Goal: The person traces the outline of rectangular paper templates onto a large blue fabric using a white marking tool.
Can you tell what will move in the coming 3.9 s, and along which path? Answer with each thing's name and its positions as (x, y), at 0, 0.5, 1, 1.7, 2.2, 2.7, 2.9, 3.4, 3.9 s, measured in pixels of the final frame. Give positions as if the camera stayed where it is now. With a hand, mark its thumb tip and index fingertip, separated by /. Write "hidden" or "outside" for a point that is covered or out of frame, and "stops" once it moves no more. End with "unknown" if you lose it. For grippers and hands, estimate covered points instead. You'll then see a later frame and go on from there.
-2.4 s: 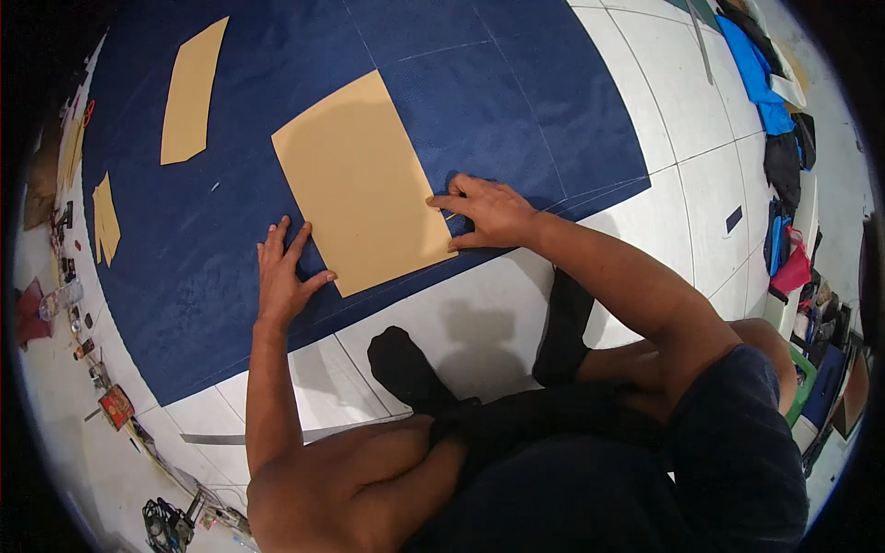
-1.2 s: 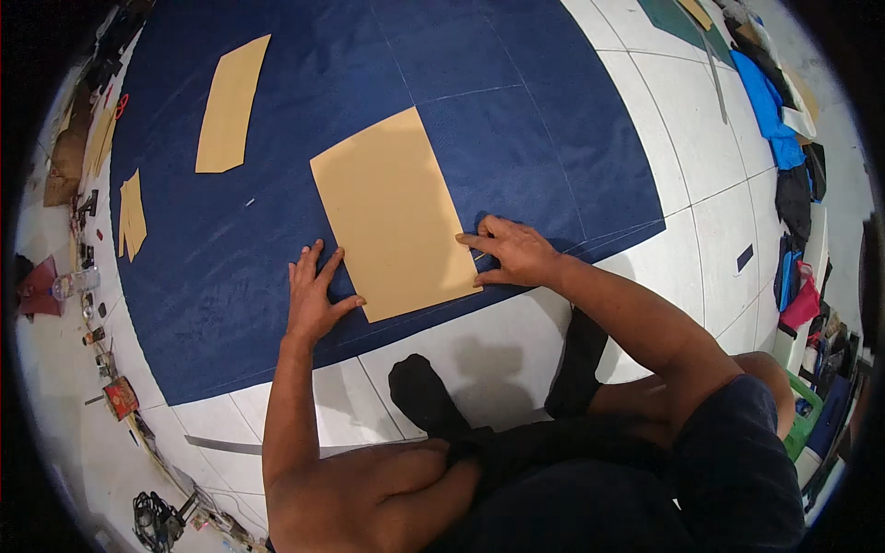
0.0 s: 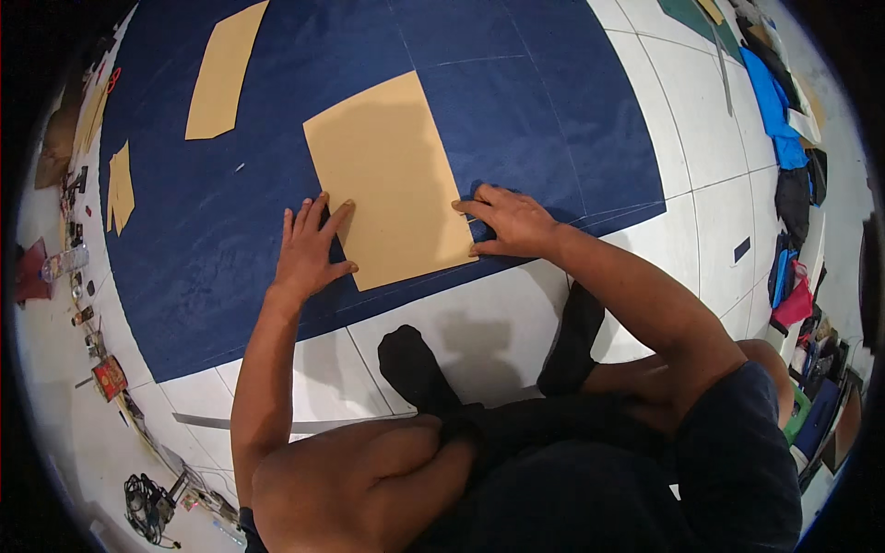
thin white marking pencil: (476, 220) (482, 220) (482, 225) (397, 284) (404, 287) (440, 273) (485, 262) (509, 257) (512, 257)
left hand: (351, 267)/(339, 205) (371, 262)/(363, 199) (378, 263)/(384, 194) (383, 258)/(387, 192) (383, 259)/(388, 190) (382, 253)/(404, 188) (402, 255)/(400, 189) (419, 251)/(393, 191) (418, 252)/(394, 190)
right hand: (479, 245)/(459, 202) (485, 246)/(466, 199) (481, 238)/(465, 203) (387, 291)/(383, 283) (394, 290)/(391, 282) (432, 278)/(426, 269) (474, 266)/(467, 259) (501, 258)/(493, 251) (507, 258)/(499, 252)

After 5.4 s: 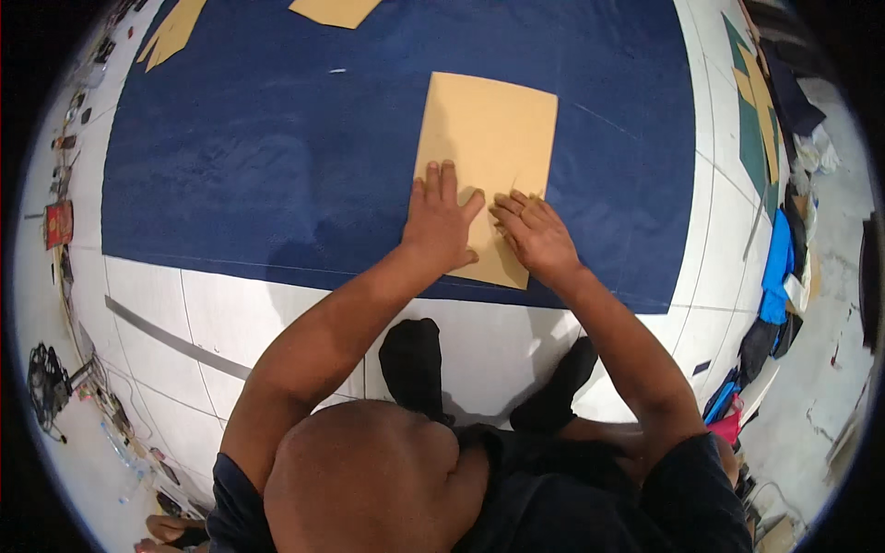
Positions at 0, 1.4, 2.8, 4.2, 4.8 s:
thin white marking pencil: (513, 189) (417, 251) (433, 155) (455, 72) (535, 93)
left hand: (470, 249)/(475, 185) (488, 243)/(480, 208) (482, 228)/(481, 202) (483, 231)/(479, 156) (478, 238)/(475, 156)
right hand: (506, 228)/(497, 206) (415, 254)/(408, 249) (431, 154)/(433, 150) (453, 61)/(457, 63) (532, 86)/(530, 86)

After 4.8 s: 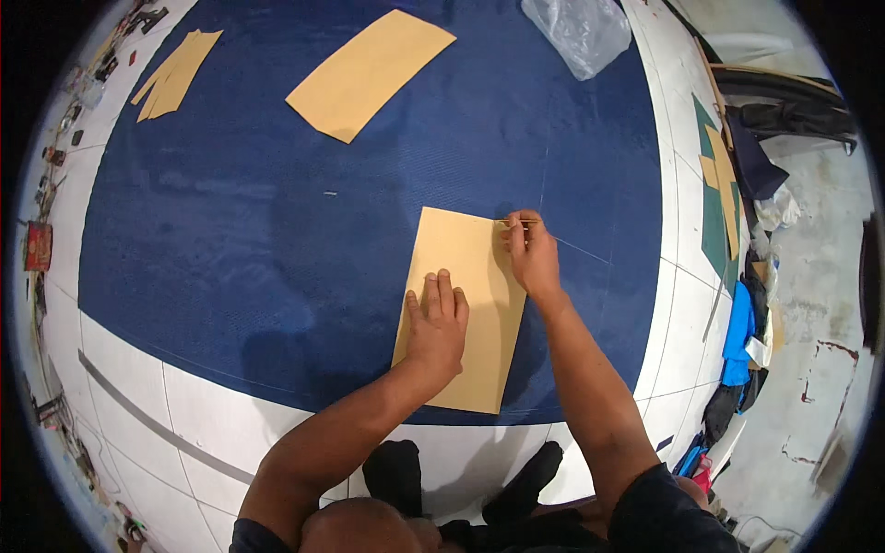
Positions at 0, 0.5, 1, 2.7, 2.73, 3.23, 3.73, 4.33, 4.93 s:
large rectangular tan paper template: (462, 311) (462, 311) (462, 311) (423, 252) (427, 250) (466, 244) (494, 182) (509, 144) (510, 145)
thin white marking pencil: (514, 221) (546, 229) (554, 232) (620, 272) (613, 276) hidden hidden (536, 206) (533, 212)
left hand: (452, 360)/(453, 285) (450, 365)/(460, 288) (451, 364)/(461, 288) (412, 279)/(400, 233) (413, 279)/(404, 236) (336, 267)/(342, 220) (421, 261)/(401, 230) (477, 213)/(449, 185) (479, 223)/(455, 190)
right hand: (513, 216)/(510, 213) (540, 220)/(539, 222) (552, 221)/(548, 224) (629, 285)/(627, 274) (626, 290)/(623, 279) (487, 298)/(489, 281) (530, 187)/(541, 171) (528, 208)/(536, 190) (524, 215)/(531, 194)

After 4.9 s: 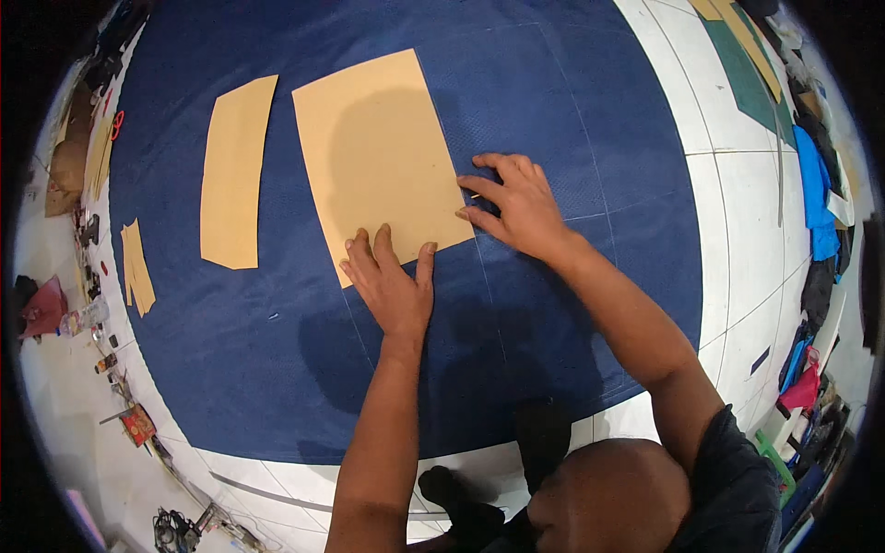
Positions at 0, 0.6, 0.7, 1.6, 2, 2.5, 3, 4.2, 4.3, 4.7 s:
thin white marking pencil: (477, 196) (476, 192) (475, 169) (433, 89) (429, 83) (430, 86) (442, 81) (434, 89) stops
left hand: (427, 242)/(382, 224) (427, 242)/(380, 224) (428, 243)/(380, 225) (428, 249)/(384, 232) (429, 249)/(380, 229) (435, 248)/(380, 228) (445, 243)/(385, 223) (439, 252)/(386, 231) (440, 250)/(387, 230) unknown
right hand: (467, 208)/(466, 176) (465, 201)/(464, 170) (457, 178)/(456, 148) (417, 88)/(418, 63) (414, 86)/(415, 60) (414, 85)/(416, 60) (422, 82)/(424, 56) (419, 88)/(420, 62) stops

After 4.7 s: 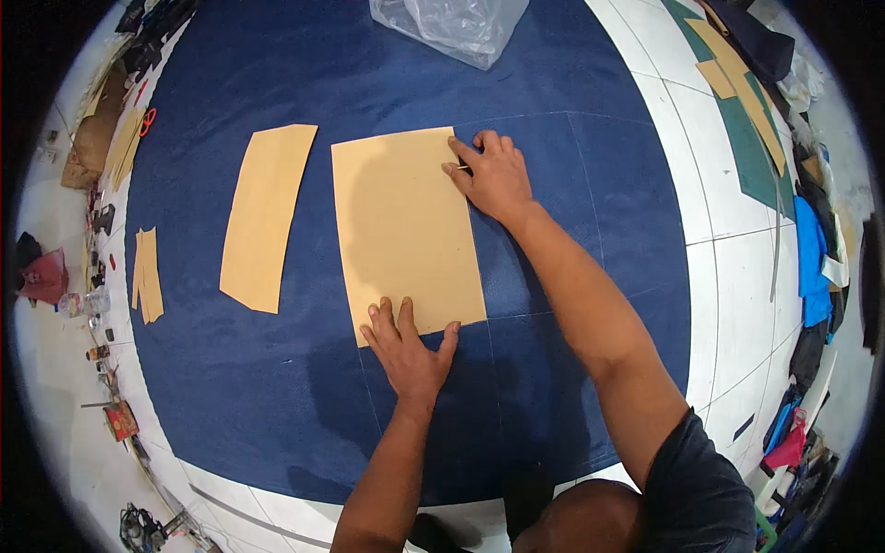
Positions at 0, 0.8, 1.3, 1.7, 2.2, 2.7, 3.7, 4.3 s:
thin white marking pencil: (462, 167) (461, 155) (354, 333) (364, 336) (363, 328) (356, 266) (350, 150) (349, 133)
right hand: (448, 163)/(453, 136) (450, 136)/(449, 136) (350, 329)/(350, 321) (360, 333)/(361, 325) (359, 326)/(360, 319) (353, 272)/(353, 266) (341, 164)/(346, 156) (339, 127)/(345, 124)

